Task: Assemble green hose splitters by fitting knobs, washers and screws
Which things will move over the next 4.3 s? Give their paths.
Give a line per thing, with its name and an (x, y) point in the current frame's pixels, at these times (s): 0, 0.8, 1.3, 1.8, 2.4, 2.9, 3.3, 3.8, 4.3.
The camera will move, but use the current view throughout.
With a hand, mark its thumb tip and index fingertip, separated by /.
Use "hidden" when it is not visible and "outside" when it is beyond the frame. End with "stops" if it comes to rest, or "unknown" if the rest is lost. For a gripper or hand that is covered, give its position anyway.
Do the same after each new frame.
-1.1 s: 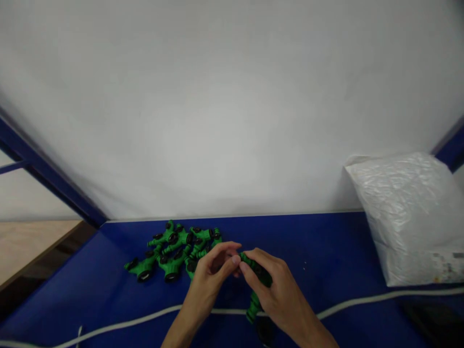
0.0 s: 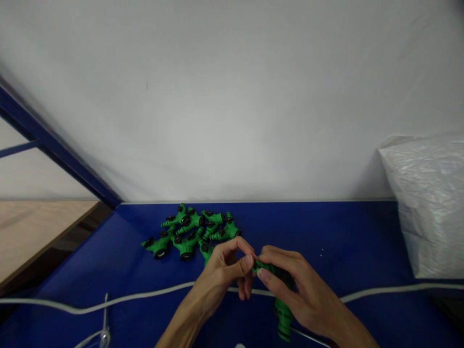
green hose splitter: (281, 293) (280, 303) (279, 307) (268, 256) (250, 252) (221, 246) (224, 246) (244, 251) (249, 257)
wide white washer: (240, 346) (240, 346) (240, 346) (240, 346) (240, 346) outside (249, 312) (257, 254) (253, 263)
left hand: (256, 254)/(252, 262) (259, 260)/(254, 260) (258, 257)/(254, 258) (259, 248)/(259, 231) (264, 263)/(261, 240) (214, 235)/(228, 219) (220, 233)/(239, 224) (246, 236)/(248, 228) (250, 236)/(257, 242)
right hand: (255, 270)/(258, 287) (256, 274)/(242, 281) (258, 272)/(248, 290) (275, 231)/(256, 230) (268, 256)/(251, 228) outside unknown

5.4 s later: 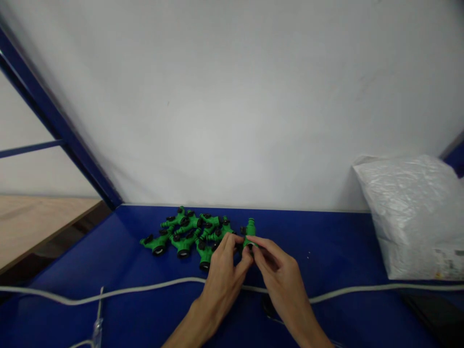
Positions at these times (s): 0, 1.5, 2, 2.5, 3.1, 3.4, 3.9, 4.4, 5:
green hose splitter: (248, 239) (243, 232) (223, 231) (227, 240) (235, 251) (236, 247) (241, 244) (240, 248) (233, 242)
wide white washer: (249, 246) (243, 236) (224, 224) (229, 232) hidden hidden hidden (246, 248) (238, 241)
black threaded adapter ring: (268, 306) (268, 306) (264, 305) (258, 250) (245, 244) (246, 248) (250, 251) (257, 241) (263, 234)
left hand: (248, 247)/(249, 249) (246, 237)/(251, 235) (222, 226)/(233, 220) (225, 221)/(242, 227) (242, 232)/(247, 249) (243, 234)/(246, 242) (247, 236)/(249, 234) (243, 233)/(249, 235) (234, 226)/(242, 225)
right hand: (253, 246)/(246, 240) (261, 243)/(252, 235) (264, 306)/(255, 303) (257, 259)/(257, 242) (252, 256)/(241, 250) (257, 258)/(239, 245) (253, 261)/(244, 250) (256, 257)/(247, 235) (259, 227)/(257, 224)

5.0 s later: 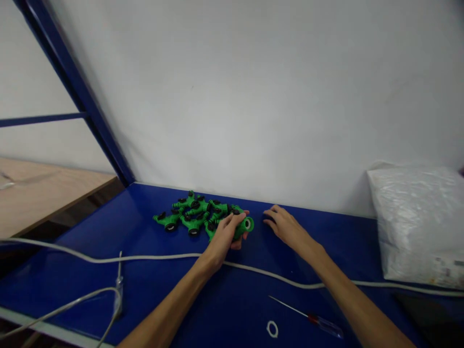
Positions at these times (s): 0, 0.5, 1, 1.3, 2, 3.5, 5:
green hose splitter: (243, 225) (244, 231) (245, 228) (247, 228) (248, 232) (245, 237) (241, 225)
black threaded adapter ring: (268, 223) (251, 225) (252, 226) (259, 232) (256, 229) (254, 234) (248, 223)
left hand: (247, 210)/(251, 212) (248, 214)/(249, 232) (249, 215)/(250, 225) (255, 220)/(256, 220) (253, 217)/(261, 225) (253, 221)/(250, 238) (247, 212)/(261, 217)
right hand: (266, 217)/(264, 213) (257, 237)/(248, 219) (263, 239)/(250, 224) (261, 235)/(259, 237) (270, 232)/(264, 239) (254, 241)/(247, 228) (268, 308)/(262, 285)

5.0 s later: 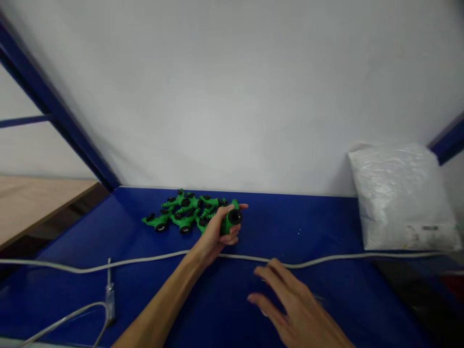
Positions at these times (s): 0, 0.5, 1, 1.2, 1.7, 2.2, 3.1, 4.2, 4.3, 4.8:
green hose splitter: (230, 219) (233, 220) (238, 224) (245, 220) (244, 226) (242, 226) (249, 223) (249, 217) (250, 217) (252, 211)
thin white washer: hidden hidden (269, 307) (267, 234) (256, 218) (252, 218) (255, 224) hidden hidden (255, 219)
black threaded adapter ring: (235, 217) (237, 217) (242, 221) (250, 217) (250, 224) (247, 223) (254, 226) (257, 227) (257, 227) (255, 220)
left hand: (234, 205)/(249, 209) (239, 208)/(253, 212) (244, 209)/(258, 218) (251, 207)/(261, 219) (252, 212)/(251, 228) (249, 212)/(249, 227) (251, 210)/(249, 225) (250, 210)/(248, 211) (250, 210)/(248, 211) (248, 209)/(247, 206)
right hand: (259, 294)/(254, 273) (276, 344)/(256, 312) (273, 308)/(263, 309) (268, 236)/(265, 237) (260, 223)/(256, 223) (259, 231)/(249, 224) (255, 222)/(253, 222) (257, 222)/(256, 227) (256, 222)/(256, 228) (259, 218)/(254, 213)

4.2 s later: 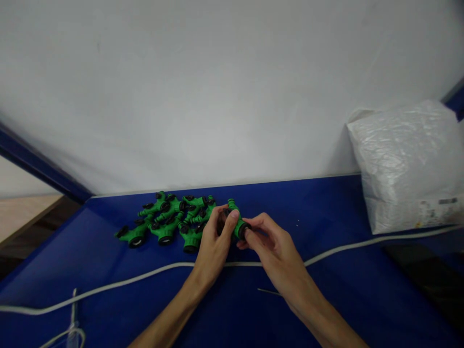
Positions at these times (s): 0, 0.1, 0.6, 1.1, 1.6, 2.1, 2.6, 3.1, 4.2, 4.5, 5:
green hose splitter: (235, 219) (235, 219) (237, 212) (243, 208) (239, 210) (242, 206) (243, 207) (235, 211) (235, 211) (236, 210) (235, 205)
thin white washer: hidden hidden (242, 222) (247, 221) (245, 217) (243, 214) (249, 216) (246, 220) hidden hidden (239, 211)
black threaded adapter ring: (244, 231) (244, 231) (242, 222) (245, 220) (243, 223) (243, 214) (249, 216) (245, 219) (244, 220) (246, 221) (239, 211)
left hand: (235, 211)/(235, 210) (235, 211)/(235, 210) (233, 209)/(233, 204) (245, 220)/(242, 205) (245, 225)/(240, 214) (238, 215)/(235, 203) (251, 227)/(249, 207) (245, 225)/(241, 212) (245, 226)/(242, 213) (244, 227)/(243, 212) (243, 219)/(238, 202)
right hand: (242, 227)/(244, 232) (242, 228)/(243, 233) (244, 223)/(241, 213) (248, 223)/(243, 209) (249, 225)/(239, 215) (249, 218)/(245, 203) (253, 217)/(251, 203) (246, 219)/(242, 206) (245, 221)/(243, 207) (246, 220)/(244, 208) (245, 222)/(242, 202)

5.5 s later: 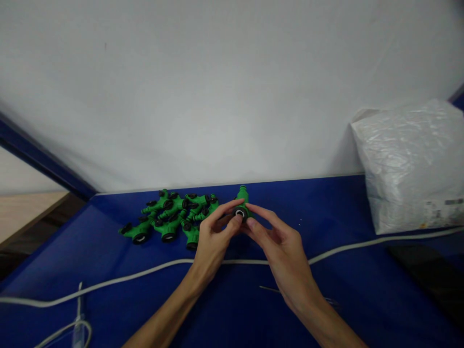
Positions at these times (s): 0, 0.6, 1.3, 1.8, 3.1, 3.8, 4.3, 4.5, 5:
green hose splitter: (242, 203) (243, 204) (245, 202) (242, 204) (232, 210) (231, 207) (241, 210) (244, 210) (230, 221)
black threaded adapter ring: (241, 213) (243, 217) (241, 217) (238, 215) (245, 222) (235, 217) (253, 214) (258, 214) hidden
left hand: (242, 215)/(243, 203) (243, 216)/(244, 205) (242, 214)/(247, 204) (247, 222)/(251, 204) (241, 223)/(239, 211) (238, 222)/(233, 205) (244, 224)/(247, 201) (242, 219)/(222, 193) (231, 227)/(231, 218)
right hand: (250, 218)/(246, 206) (252, 220)/(248, 209) (249, 223)/(249, 216) (252, 218)/(249, 211) (244, 222)/(239, 219) (244, 223)/(236, 215) (250, 218)/(250, 208) (257, 216)/(254, 208) (246, 235)/(245, 231)

